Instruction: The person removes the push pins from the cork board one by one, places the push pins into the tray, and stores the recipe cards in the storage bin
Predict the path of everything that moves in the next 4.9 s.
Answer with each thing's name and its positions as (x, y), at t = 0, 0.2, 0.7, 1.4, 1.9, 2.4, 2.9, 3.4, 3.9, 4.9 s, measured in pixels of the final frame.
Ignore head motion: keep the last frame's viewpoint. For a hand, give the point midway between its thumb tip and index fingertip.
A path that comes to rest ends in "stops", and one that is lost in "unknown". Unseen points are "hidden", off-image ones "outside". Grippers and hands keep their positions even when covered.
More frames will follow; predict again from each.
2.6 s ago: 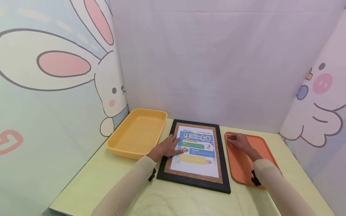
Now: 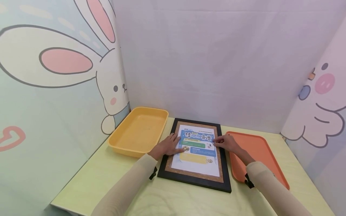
small push pin: (213, 142) (213, 142) (213, 143) (214, 143) (214, 144) (214, 143) (217, 142) (224, 141) (228, 141) (231, 142)
right hand: (215, 144) (215, 144) (215, 144) (216, 145) (216, 146) (216, 145) (218, 144) (225, 142) (230, 143) (233, 145)

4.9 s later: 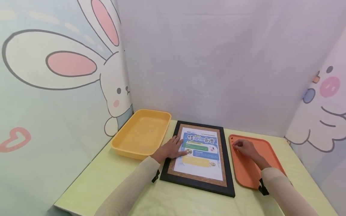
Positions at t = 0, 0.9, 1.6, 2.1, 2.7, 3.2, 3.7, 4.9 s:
colorful laminated recipe card: (200, 152) (200, 152) (200, 152) (200, 152) (200, 152) (200, 152) (199, 151) (182, 136)
right hand: (236, 148) (236, 148) (236, 148) (227, 148) (220, 152) (220, 152) (220, 152) (222, 152)

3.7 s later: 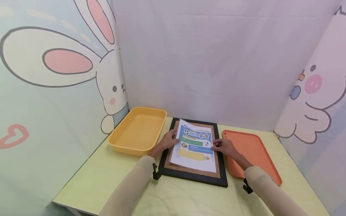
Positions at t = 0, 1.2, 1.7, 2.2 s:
colorful laminated recipe card: (194, 146) (178, 132) (152, 127) (142, 127)
left hand: (178, 136) (161, 121) (135, 114) (123, 116)

